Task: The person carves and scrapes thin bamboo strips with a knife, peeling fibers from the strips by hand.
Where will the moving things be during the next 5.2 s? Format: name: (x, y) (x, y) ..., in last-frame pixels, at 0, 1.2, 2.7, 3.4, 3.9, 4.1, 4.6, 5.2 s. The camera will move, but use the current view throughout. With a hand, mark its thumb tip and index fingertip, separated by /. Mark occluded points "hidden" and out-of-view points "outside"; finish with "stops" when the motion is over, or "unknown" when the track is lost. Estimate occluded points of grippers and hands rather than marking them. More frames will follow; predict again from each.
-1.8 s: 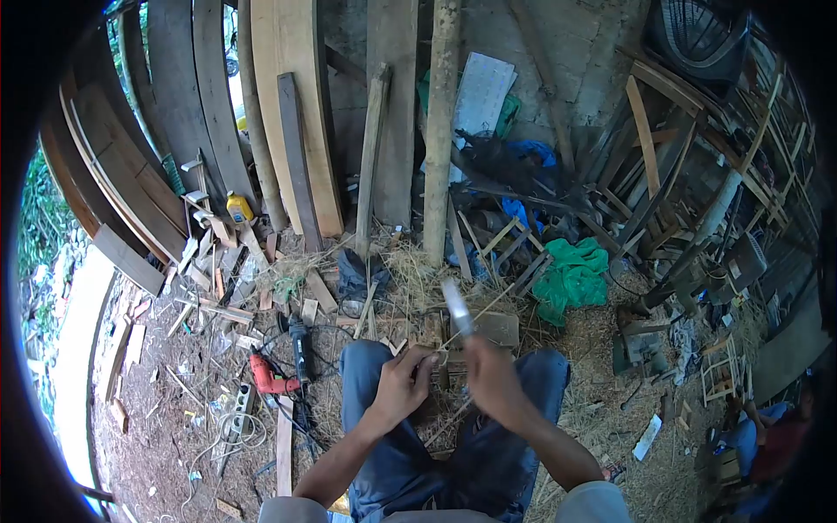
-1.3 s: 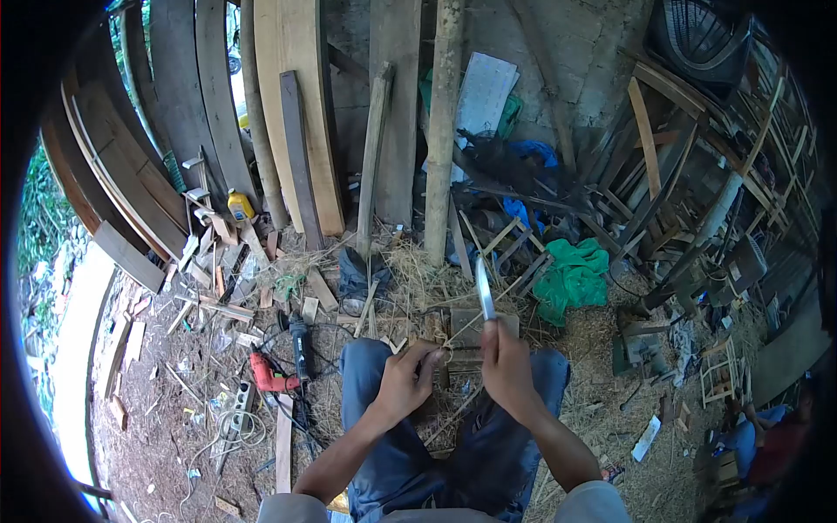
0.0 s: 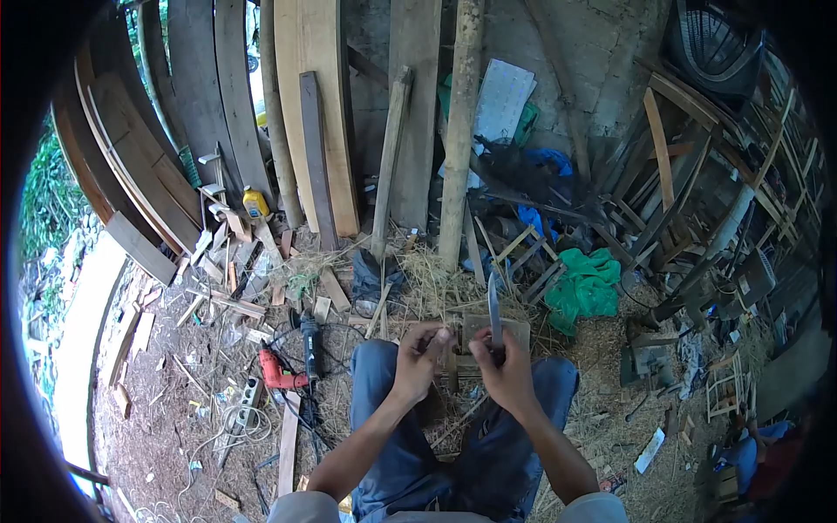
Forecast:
knife with dark handle: (496, 324) (474, 357) (509, 315) (480, 336) (524, 301) (477, 357) (495, 328) (539, 290)
thin bamboo strip: (452, 328) (487, 329) stops
left hand: (445, 332)/(446, 330) (474, 362)/(478, 367) (465, 366)/(467, 363) (473, 359)/(476, 355) (467, 366)/(473, 369) (466, 360)/(476, 363) (465, 361)/(472, 369) (455, 373)/(461, 379)
right hand: (478, 343)/(480, 343) (477, 358)/(484, 352) (520, 319)/(523, 320) (489, 336)/(495, 336) (524, 311)/(530, 315) (487, 349)/(493, 352) (502, 331)/(506, 332) (530, 300)/(541, 311)

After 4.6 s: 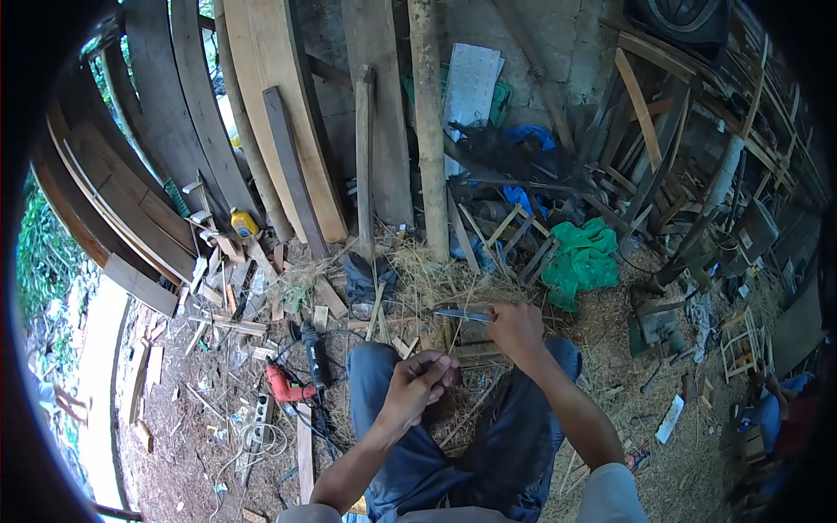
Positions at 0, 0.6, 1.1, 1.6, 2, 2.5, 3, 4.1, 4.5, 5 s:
knife with dark handle: (480, 318) (524, 271) (454, 361) (454, 362) (469, 351) (453, 364) (503, 314) (513, 307) (506, 315) (450, 354)
thin bamboo strip: (459, 327) (464, 324) (478, 344) (477, 354) (480, 358) (475, 349) (468, 354) (467, 346) (468, 356) (458, 357)
left hand: (445, 357)/(455, 364) (437, 370)/(445, 375) (440, 380)/(444, 378) (440, 395)/(443, 390) (443, 395)/(446, 389) (439, 390)/(442, 382) (425, 393)/(429, 386) (436, 385)/(436, 378) (449, 387)/(448, 379) (432, 393)/(428, 390)
right hand: (488, 320)/(492, 320) (516, 284)/(530, 293) (464, 370)/(451, 363) (463, 372)/(462, 374) (481, 361)/(477, 365) (465, 371)/(463, 371) (512, 331)/(500, 334) (497, 318)/(490, 320) (488, 328)/(486, 330) (469, 355)/(457, 349)

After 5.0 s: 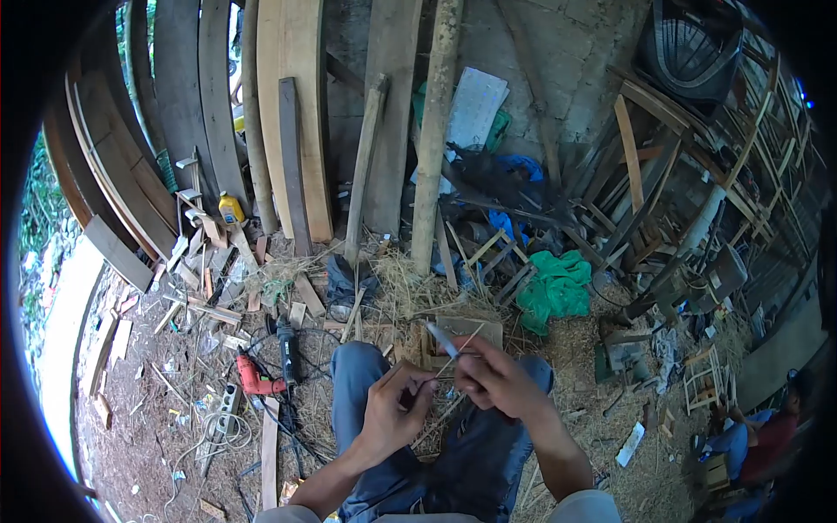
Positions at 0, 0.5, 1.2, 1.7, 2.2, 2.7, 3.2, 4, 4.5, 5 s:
knife with dark handle: (451, 349) (491, 331) (509, 324) (498, 334) (492, 331) (468, 315) (469, 303) (478, 295) (460, 313) (501, 285)
thin bamboo strip: (459, 352) (463, 351) (456, 345) (417, 343) (443, 334) (438, 304) (428, 283) (446, 290) (473, 305) (450, 315)
left hand: (432, 384)/(430, 381) (437, 385)/(435, 378) (456, 352)/(457, 344) (450, 344)/(456, 333) (463, 342)/(469, 335) (424, 266)/(424, 262) (398, 253)/(401, 253) (434, 306)/(435, 309) (452, 328)/(453, 328) (430, 339)/(431, 339)
right hand: (470, 350)/(456, 346) (500, 341)/(491, 331) (488, 340)/(491, 328) (479, 338)/(491, 331) (486, 339)/(484, 338) (454, 319)/(449, 322) (452, 308)/(449, 313) (480, 302)/(475, 300) (469, 314)/(462, 317) (501, 294)/(495, 297)

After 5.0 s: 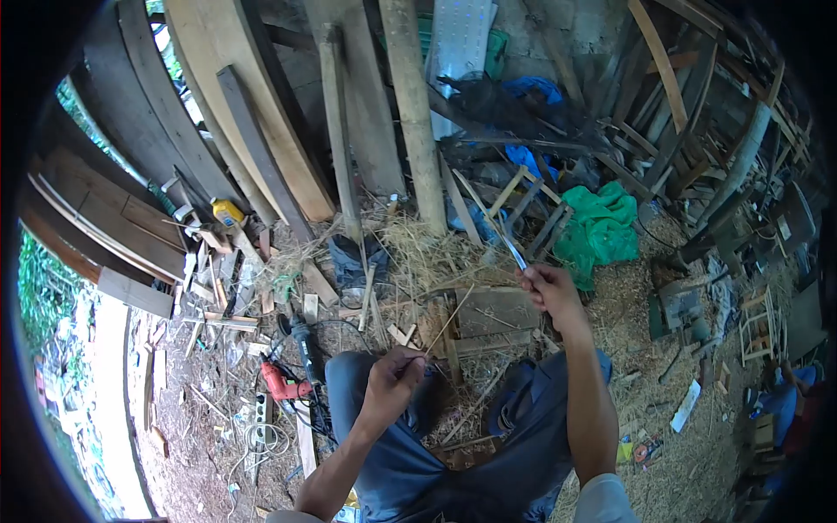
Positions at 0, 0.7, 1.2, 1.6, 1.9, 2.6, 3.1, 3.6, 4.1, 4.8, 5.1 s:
knife with dark handle: (521, 261) (460, 309) (527, 261) (457, 314) (463, 314) (458, 314) (491, 293) (446, 326) (453, 331) (458, 325) (452, 330)
thin bamboo strip: (449, 322) (458, 315) (451, 320) (463, 313) (466, 322) (456, 318) (466, 339) (462, 316) (472, 322) stops
left hand: (424, 361)/(426, 359) (429, 354)/(430, 355) (414, 361)/(415, 359) (430, 353)/(430, 350) (432, 361)/(432, 358) (423, 359)/(422, 356) (430, 373)/(431, 374) (431, 354)/(435, 357) (438, 366)/(443, 367) stops
right hand: (522, 275)/(514, 279) (472, 319)/(463, 321) (533, 268)/(521, 268) (467, 322)/(456, 310) (477, 319)/(467, 318) (474, 323)/(464, 318) (501, 302)/(495, 308) (458, 335)/(444, 332) (467, 340)/(458, 346) (464, 334)/(457, 332) (462, 337)/(458, 342)

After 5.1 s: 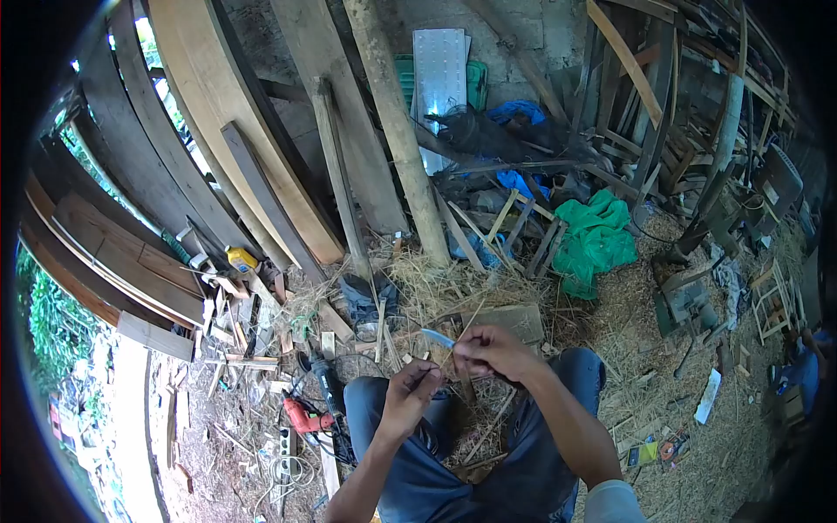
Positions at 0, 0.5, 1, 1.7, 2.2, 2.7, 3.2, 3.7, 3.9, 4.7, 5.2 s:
knife with dark handle: (449, 343) (439, 356) (448, 349) (513, 278) (435, 356) (468, 327) (487, 306) (429, 346) (408, 356) (395, 334) (405, 329)
thin bamboo strip: (460, 335) (463, 329) (464, 339) (450, 347) (450, 338) (456, 348) (424, 341) (372, 333) (338, 333) (349, 303) (368, 296)
left hand: (437, 373)/(441, 372) (440, 366)/(442, 366) (439, 374)/(441, 377) (433, 384)/(435, 386) (432, 370)/(436, 373) (435, 380)/(440, 385) (426, 366)/(429, 367) (396, 343)/(398, 340) (352, 337)/(353, 332) (371, 336)/(373, 337) (381, 333)/(372, 327)
right hand: (457, 348)/(455, 353) (453, 358)/(445, 359) (460, 351)/(453, 358) (521, 290)/(511, 293) (447, 357)/(440, 365) (475, 336)/(470, 343) (483, 311)/(484, 327) (416, 362)/(424, 358) (396, 374)/(403, 367) (384, 339)/(388, 340) (398, 334)/(403, 335)

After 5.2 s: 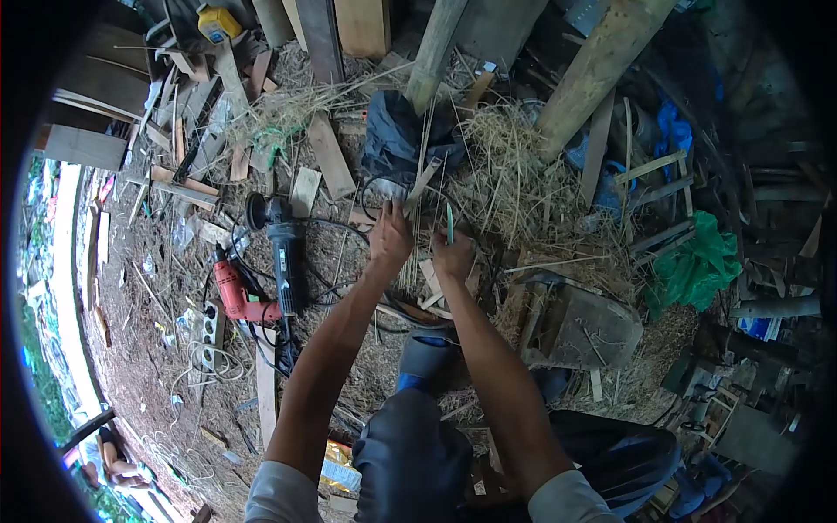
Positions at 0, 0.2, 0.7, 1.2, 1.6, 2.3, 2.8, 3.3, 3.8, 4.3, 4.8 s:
knife with dark handle: (450, 229) (453, 231) (563, 214) (669, 363) (678, 377) (709, 388) (689, 386) (729, 417) (713, 414) (694, 394) (691, 387)
wide flat bamboo slat: (420, 187) (418, 188) (478, 191) (606, 349) (657, 339) (649, 366) (630, 310) (683, 355) (658, 383) (645, 366) (641, 368)
left hand: (407, 217)/(397, 201) (405, 214)/(398, 201) (455, 216)/(466, 185) (598, 443)/(619, 403) (728, 400)/(727, 370) (683, 387)/(701, 362) (651, 209)/(632, 200) (697, 425)/(737, 406) (672, 428)/(686, 411) (674, 388)/(675, 376) (654, 388)/(671, 374)
right hand: (436, 233)/(441, 235) (440, 232)/(444, 230) (556, 210)/(528, 219) (667, 346)/(664, 354) (667, 379)/(659, 388) (689, 416)/(691, 394) (664, 431)/(668, 396) (724, 435)/(707, 421) (692, 449)/(692, 426) (681, 424)/(695, 390) (674, 424)/(696, 385)

